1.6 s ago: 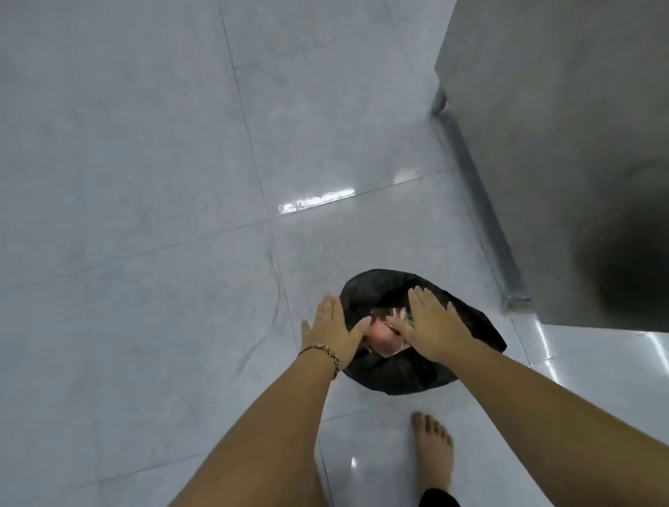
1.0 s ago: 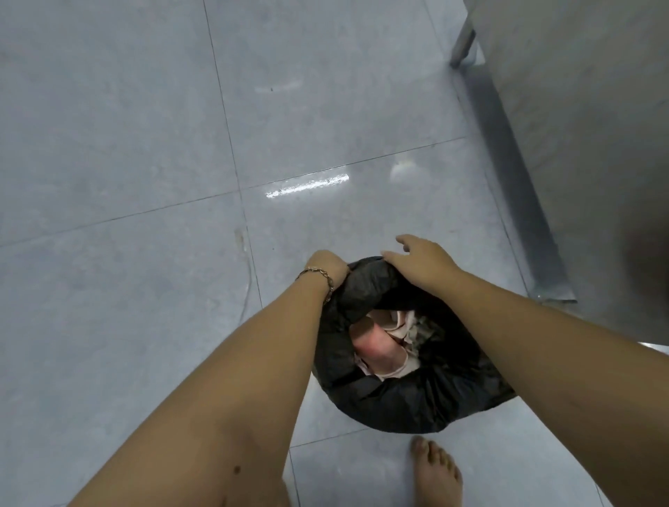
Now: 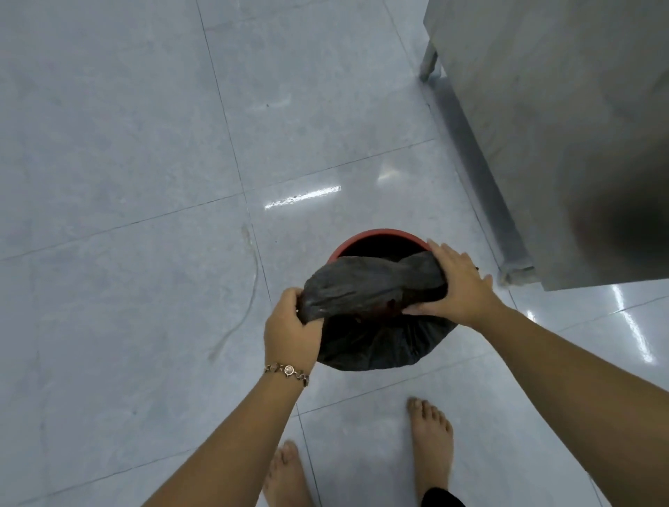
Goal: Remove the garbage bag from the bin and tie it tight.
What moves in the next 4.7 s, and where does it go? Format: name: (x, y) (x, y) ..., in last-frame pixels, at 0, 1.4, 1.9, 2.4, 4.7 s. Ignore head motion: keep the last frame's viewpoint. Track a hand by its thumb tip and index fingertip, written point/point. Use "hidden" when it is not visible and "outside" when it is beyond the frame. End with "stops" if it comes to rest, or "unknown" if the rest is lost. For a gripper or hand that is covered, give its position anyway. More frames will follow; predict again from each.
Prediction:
black garbage bag: (376, 308) (395, 298) (396, 291) (391, 302) (362, 302)
left hand: (318, 300)/(316, 295) (422, 279)/(417, 275) (407, 278)/(407, 284) (378, 293)/(379, 271) (371, 232)/(373, 208)
right hand: (400, 308)/(426, 242) (375, 402)/(405, 408) (454, 243)/(453, 266) (398, 390)/(444, 274) (348, 266)/(338, 267)

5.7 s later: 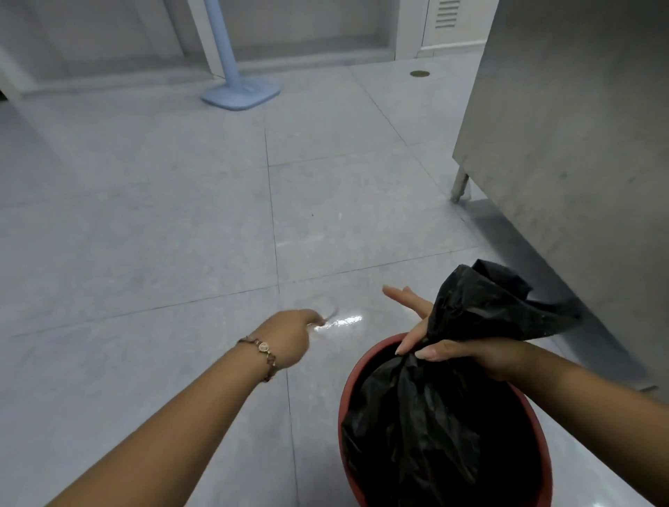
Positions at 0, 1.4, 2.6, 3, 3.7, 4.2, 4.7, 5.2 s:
black garbage bag: (439, 392) (516, 387) (505, 421) (453, 420) (501, 423) stops
clear plastic tie strip: (326, 318) (514, 427) (492, 417) (505, 402) (489, 379) (493, 374) (475, 365) (470, 372)
left hand: (304, 326)/(323, 321) (511, 398)/(531, 398) (583, 378)/(609, 364) (499, 309)/(489, 337) (488, 376)/(490, 364) (499, 380)/(485, 382) (477, 353)/(461, 361) (476, 384)/(481, 385)
right hand: (417, 353)/(395, 348) (567, 385)/(583, 391) (491, 395)/(489, 395) (502, 385)/(496, 398) (503, 407)/(492, 390) (502, 354)/(493, 353) (504, 346)/(488, 349) (486, 399)/(496, 398)

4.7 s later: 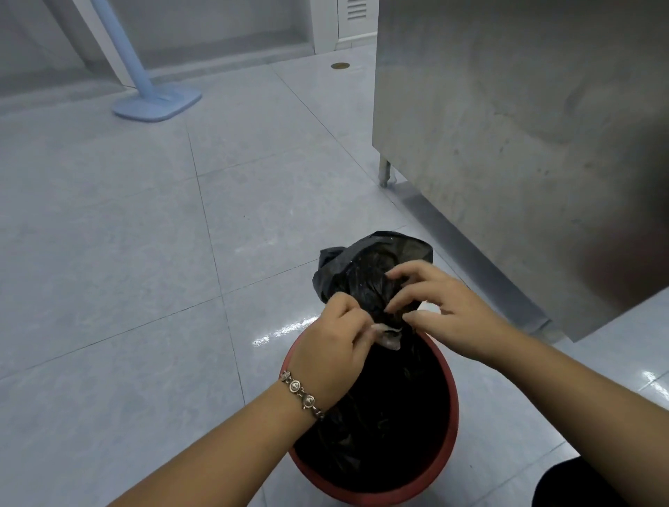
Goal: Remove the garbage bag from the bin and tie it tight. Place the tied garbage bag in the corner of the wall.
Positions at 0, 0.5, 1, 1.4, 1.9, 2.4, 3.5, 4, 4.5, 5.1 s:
black garbage bag: (374, 371) (374, 371) (374, 371) (374, 371) (363, 340) hidden hidden hidden hidden hidden
clear plastic tie strip: (385, 335) (382, 341) (384, 338) (373, 337) (406, 337) hidden hidden hidden hidden hidden
left hand: (379, 323)/(368, 333) (380, 351)/(384, 351) (311, 338)/(306, 343) (348, 349)/(335, 336) (376, 301)/(369, 273) unknown
right hand: (400, 313)/(387, 319) (394, 361)/(402, 359) (453, 332)/(465, 338) (415, 337)/(411, 329) (363, 276)/(371, 294) unknown

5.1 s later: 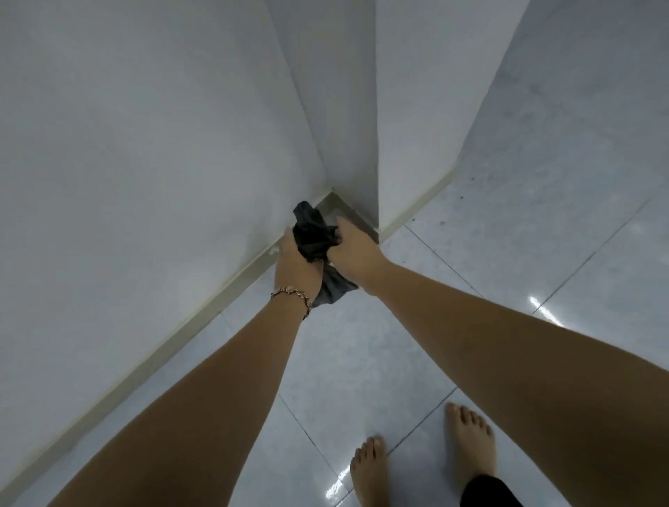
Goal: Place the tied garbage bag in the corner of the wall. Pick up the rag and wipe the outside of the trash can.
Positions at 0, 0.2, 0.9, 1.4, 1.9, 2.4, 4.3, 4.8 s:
left hand: (320, 254)/(302, 230) (312, 240)/(280, 195) unknown
right hand: (336, 250)/(328, 239) (359, 234)/(360, 188) unknown

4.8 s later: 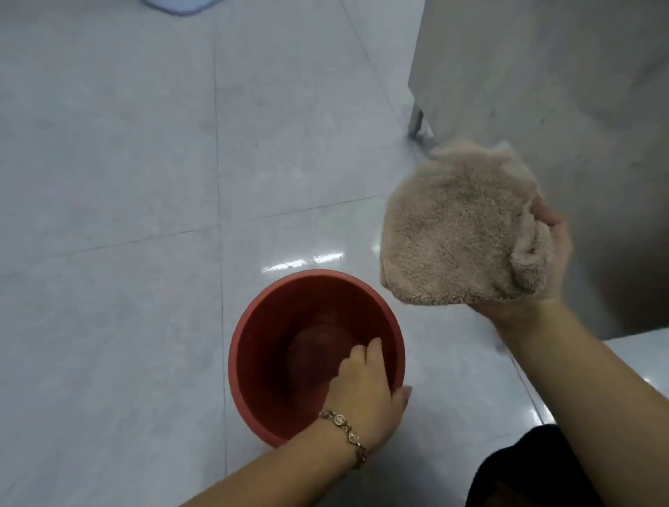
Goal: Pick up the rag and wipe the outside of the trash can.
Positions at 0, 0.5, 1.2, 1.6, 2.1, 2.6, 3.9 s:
red plastic trash can: (316, 358) (262, 333) (270, 342) (264, 352) (267, 348) (272, 345) (290, 346)
beige rag: (490, 144) (439, 232) (262, 338) (249, 343) (323, 311) (241, 346) (307, 297)
left hand: (411, 383)/(379, 330) (324, 314)/(310, 255) (201, 292)/(197, 263) (178, 313)/(182, 285) (180, 314)/(185, 286) (186, 306)/(196, 297) (234, 319)/(242, 303)

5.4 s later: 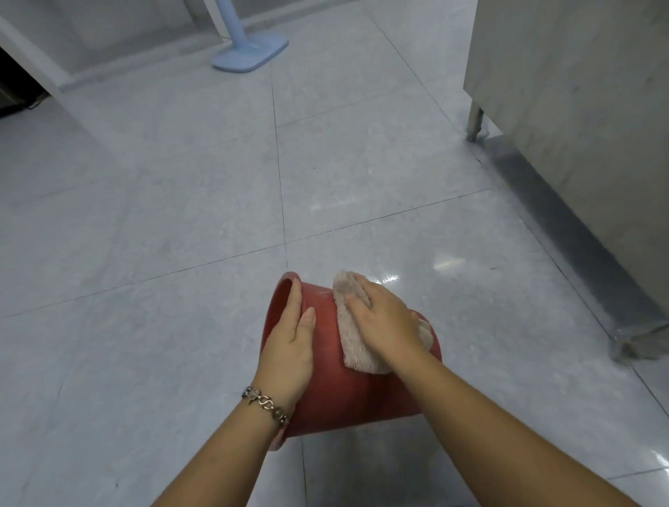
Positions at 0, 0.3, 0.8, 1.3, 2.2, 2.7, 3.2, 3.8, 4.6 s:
red plastic trash can: (347, 364) (350, 359) (347, 375) (360, 361) (360, 359) (353, 398) (362, 380) (370, 373) (380, 362)
beige rag: (366, 329) (350, 337) (331, 324) (415, 317) (369, 315) (361, 382) (355, 366) (395, 306) (351, 293)
left hand: (310, 305)/(299, 269) (318, 306)/(306, 273) (304, 343)/(300, 301) (330, 336)/(326, 295) (321, 323)/(324, 287) (309, 308)/(293, 287) (317, 316)/(307, 288) (321, 337)/(310, 293) (356, 343)/(342, 291)
right hand: (347, 288)/(354, 268) (320, 341)/(320, 293) (297, 292)/(293, 289) (401, 289)/(397, 305) (357, 287)/(355, 271) (340, 420)/(345, 357) (332, 354)/(312, 314) (387, 286)/(391, 304) (338, 283)/(329, 271)

